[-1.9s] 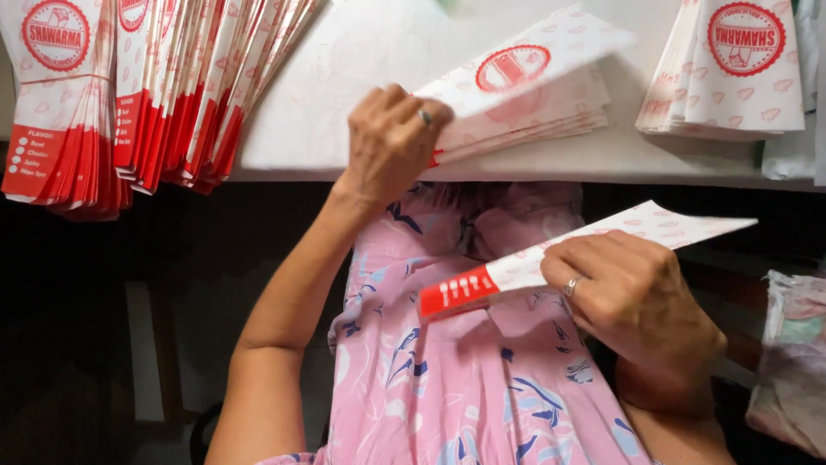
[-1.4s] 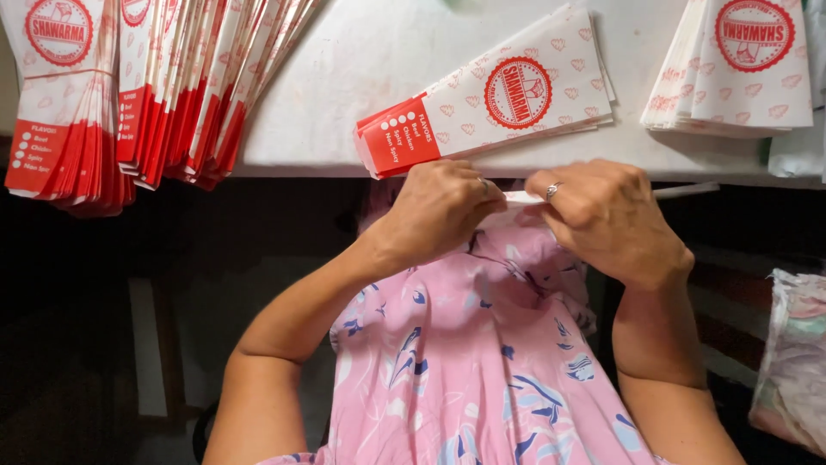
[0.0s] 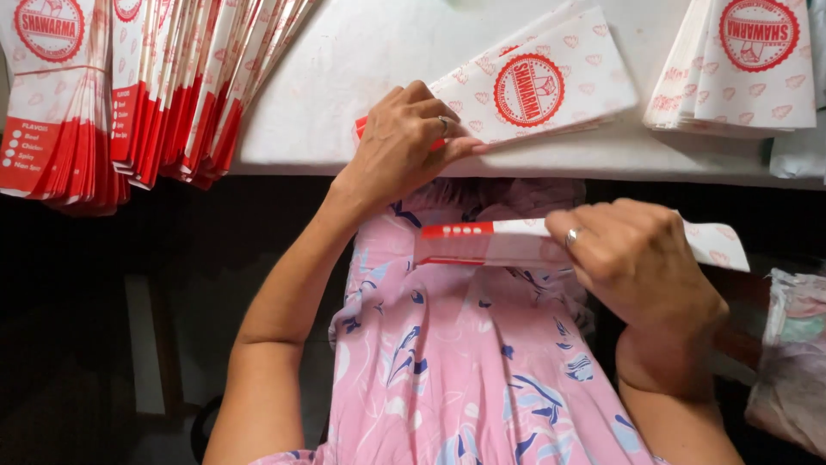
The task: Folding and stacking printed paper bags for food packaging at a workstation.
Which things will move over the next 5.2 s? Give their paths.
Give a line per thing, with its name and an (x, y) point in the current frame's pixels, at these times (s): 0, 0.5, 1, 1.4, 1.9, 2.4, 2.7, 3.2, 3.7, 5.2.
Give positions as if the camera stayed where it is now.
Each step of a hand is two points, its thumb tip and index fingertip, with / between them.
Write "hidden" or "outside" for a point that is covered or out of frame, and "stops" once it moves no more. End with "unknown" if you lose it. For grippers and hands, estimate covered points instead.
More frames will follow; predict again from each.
bunch of folded shawarma wrappers: (574, 244) (531, 195) (555, 204) (604, 241) (519, 91) (488, 112) (497, 108) (497, 108) (497, 108) hidden
bunch of folded shawarma wrappers: hidden hidden hidden hidden hidden hidden (136, 38) (558, 126) (558, 166) (578, 303)
red and white shawarma wrapper: hidden hidden (531, 108) (511, 59) hidden hidden hidden hidden hidden hidden
left hand: (488, 154)/(467, 142) (496, 198)/(494, 201) (469, 109)/(467, 108) (464, 79)/(448, 91) (303, 62)/(305, 74) (162, 38)/(146, 52) (132, 28)/(142, 49) (495, 192)/(491, 177) (476, 188)/(468, 179) (475, 81)/(460, 92)
right hand: (567, 234)/(566, 241) (518, 199)/(534, 183) (523, 218)/(546, 234) (612, 277)/(581, 263) (495, 143)/(496, 111) (493, 164)/(491, 106) (503, 146)/(511, 96) (508, 180)/(540, 92) (668, 215)/(729, 78) (746, 340)/(688, 273)

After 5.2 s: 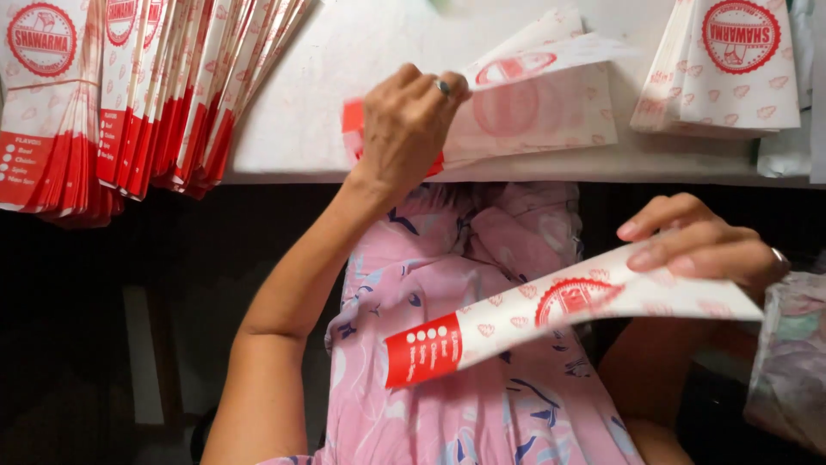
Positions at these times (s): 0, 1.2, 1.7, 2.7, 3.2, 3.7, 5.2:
bunch of folded shawarma wrappers: (574, 304) (547, 193) (568, 272) (494, 226) (606, 232) (551, 202) (596, 331)
red and white shawarma wrapper: (497, 84) (488, 109) hidden hidden hidden hidden hidden
red and white shawarma wrapper: hidden hidden (518, 112) (473, 85) (502, 85) (504, 122) (504, 122)
left hand: (467, 85)/(453, 97) (489, 206)/(478, 200) (468, 83)/(453, 81) (448, 64)/(440, 39) (482, 108)/(467, 111) (503, 192)/(491, 188) (494, 36)/(477, 46)
right hand: (742, 337)/(684, 271) (603, 209)/(689, 166) (686, 246)/(679, 267) (529, 162)/(532, 144) (686, 186)/(674, 131) (619, 160)/(640, 144) (625, 376)/(623, 361)

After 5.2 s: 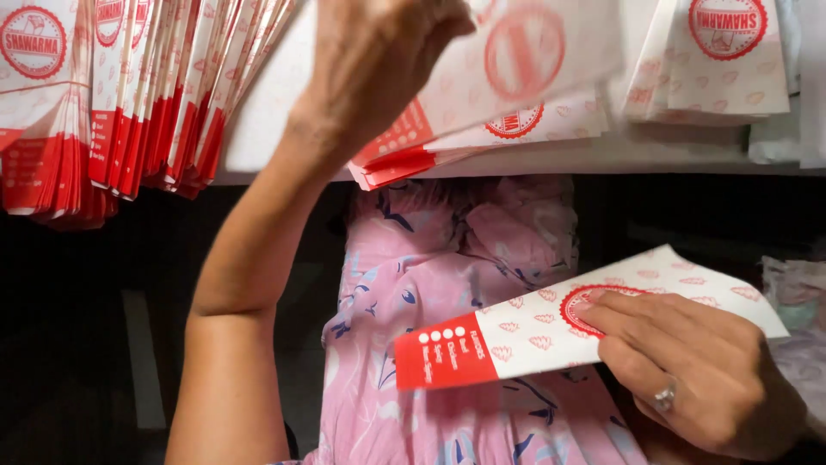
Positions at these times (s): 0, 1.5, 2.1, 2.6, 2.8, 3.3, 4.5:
bunch of folded shawarma wrappers: (581, 320) (534, 201) (558, 312) (535, 210) (525, 203) (524, 205) (523, 194)
red and white shawarma wrapper: (497, 71) (489, 109) (489, 109) hidden hidden hidden hidden
red and white shawarma wrapper: hidden hidden (485, 62) (483, 97) (483, 97) (483, 97) hidden
left hand: (477, 29)/(460, 39) (516, 209)/(500, 197) (468, 54)/(449, 70) (509, 220)/(507, 207) (500, 206)/(498, 211) (498, 216)/(499, 216) (499, 197)/(497, 202)
right hand: (609, 364)/(608, 350) (542, 192)/(544, 201) (563, 325)/(562, 323) (548, 213)/(554, 224) (528, 207)/(537, 192) (529, 195)/(537, 196) (524, 197)/(531, 182)

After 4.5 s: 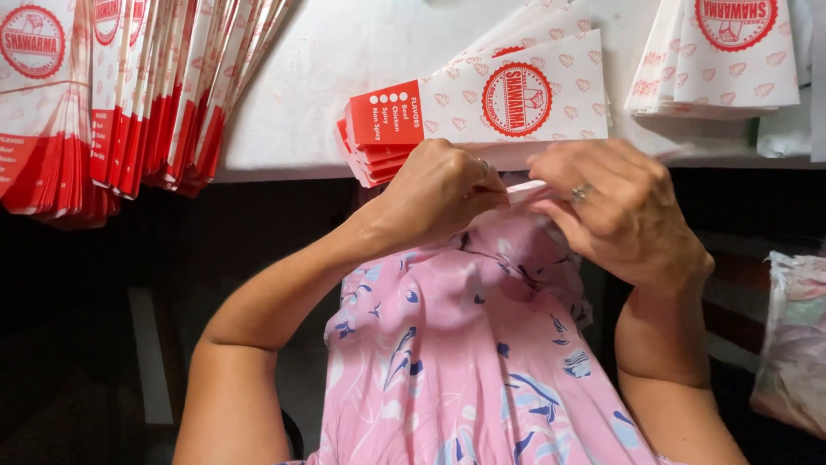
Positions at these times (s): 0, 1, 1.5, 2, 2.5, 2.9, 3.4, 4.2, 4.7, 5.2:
bunch of folded shawarma wrappers: (529, 192) (576, 289) (531, 202) (531, 200) (567, 276) (546, 218) (535, 198) (601, 269) (536, 193) (542, 197)
red and white shawarma wrapper: hidden (491, 68) (492, 92) (492, 92) (492, 92) hidden hidden hidden hidden hidden
red and white shawarma wrapper: hidden hidden hidden hidden (497, 52) (487, 81) (487, 81) hidden hidden hidden
red and white shawarma wrapper: hidden hidden hidden hidden hidden hidden hidden (487, 64) (489, 96) (489, 96)
left hand: (504, 196)/(502, 200) (463, 54)/(445, 79) (506, 209)/(498, 209) (503, 206)/(507, 206) (453, 37)/(445, 56) (502, 175)/(492, 179) (507, 204)/(506, 201) (461, 98)/(448, 103) (509, 196)/(496, 200) (500, 171)/(500, 169)
right hand: (530, 195)/(538, 180) (578, 307)/(570, 305) (550, 204)/(545, 203) (534, 191)/(546, 191) (574, 299)/(567, 301) (553, 209)/(558, 218) (533, 199)/(545, 186) (587, 284)/(584, 288) (536, 190)/(549, 193) (560, 180)/(566, 199)

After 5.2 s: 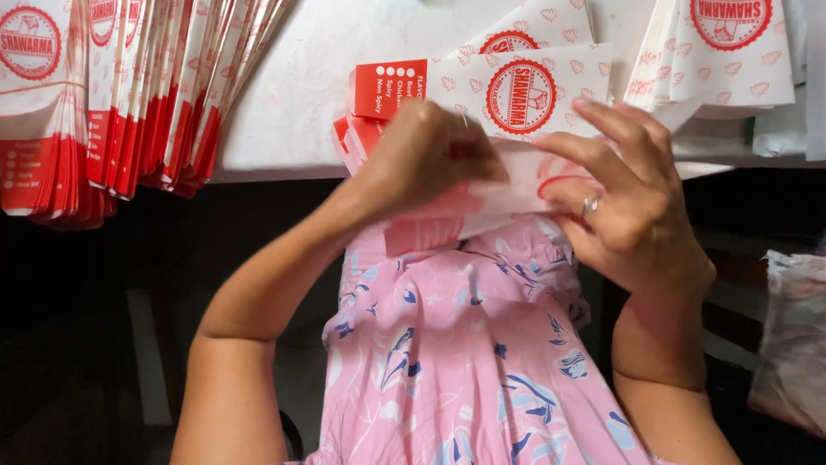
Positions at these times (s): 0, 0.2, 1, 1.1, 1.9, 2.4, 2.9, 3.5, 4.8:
bunch of folded shawarma wrappers: (542, 194) (565, 259) (502, 109) (484, 116) (476, 96) (466, 95) (470, 100) hidden hidden
bunch of folded shawarma wrappers: hidden hidden hidden hidden hidden hidden hidden (469, 121) (556, 226)
red and white shawarma wrapper: hidden (520, 96) (460, 78) (460, 78) hidden hidden hidden hidden hidden
left hand: (499, 168)/(499, 166) (464, 46)/(453, 44) (328, 29)/(332, 31) (380, 76)/(353, 36) (432, 167)/(446, 53) (434, 130)/(414, 58) (102, 45)/(117, 60) (393, 124)/(373, 125) (504, 132)/(482, 122)
right hand: (560, 177)/(565, 196) (574, 273)/(570, 271) (497, 163)/(486, 122) (493, 191)/(484, 131) (526, 160)/(480, 36) (472, 133)/(469, 57) (496, 144)/(488, 40) (618, 122)/outside (669, 185)/(633, 183)

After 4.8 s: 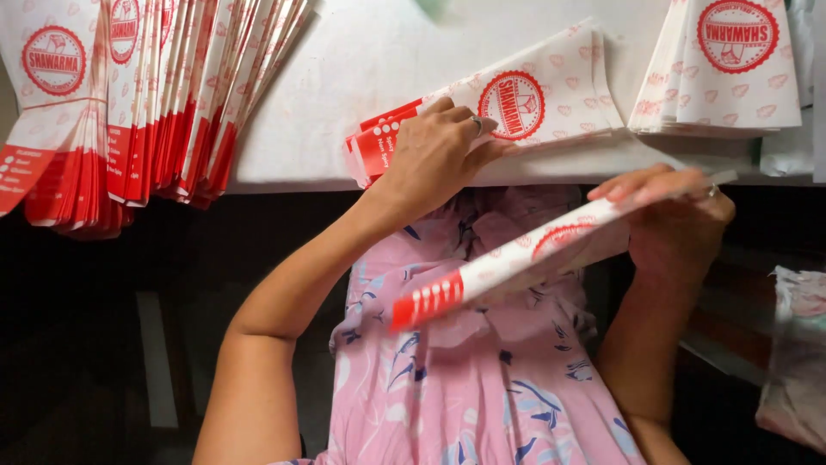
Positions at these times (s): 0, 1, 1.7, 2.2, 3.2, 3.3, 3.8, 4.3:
bunch of folded shawarma wrappers: (561, 242) (542, 194) (548, 190) (568, 191) (439, 217) (432, 219) (356, 188) (266, 118)
red and white shawarma wrapper: (490, 110) (477, 85) stops
red and white shawarma wrapper: hidden hidden hidden hidden (497, 201) (497, 198) (506, 161) (539, 108)
left hand: (511, 150)/(490, 139) (501, 214)/(437, 198) (514, 201)/(468, 196) (528, 203)/(480, 197) (407, 280)/(413, 191) (399, 278)/(406, 179) (337, 240)/(324, 164) (383, 147)/(288, 65)
right hand: (673, 204)/(638, 201) (595, 207)/(633, 195) (645, 188)/(641, 194) (650, 185)/(666, 201) (542, 158)/(550, 143) (536, 157)/(543, 137) (588, 103)/(606, 86) (667, 103)/(692, 79)

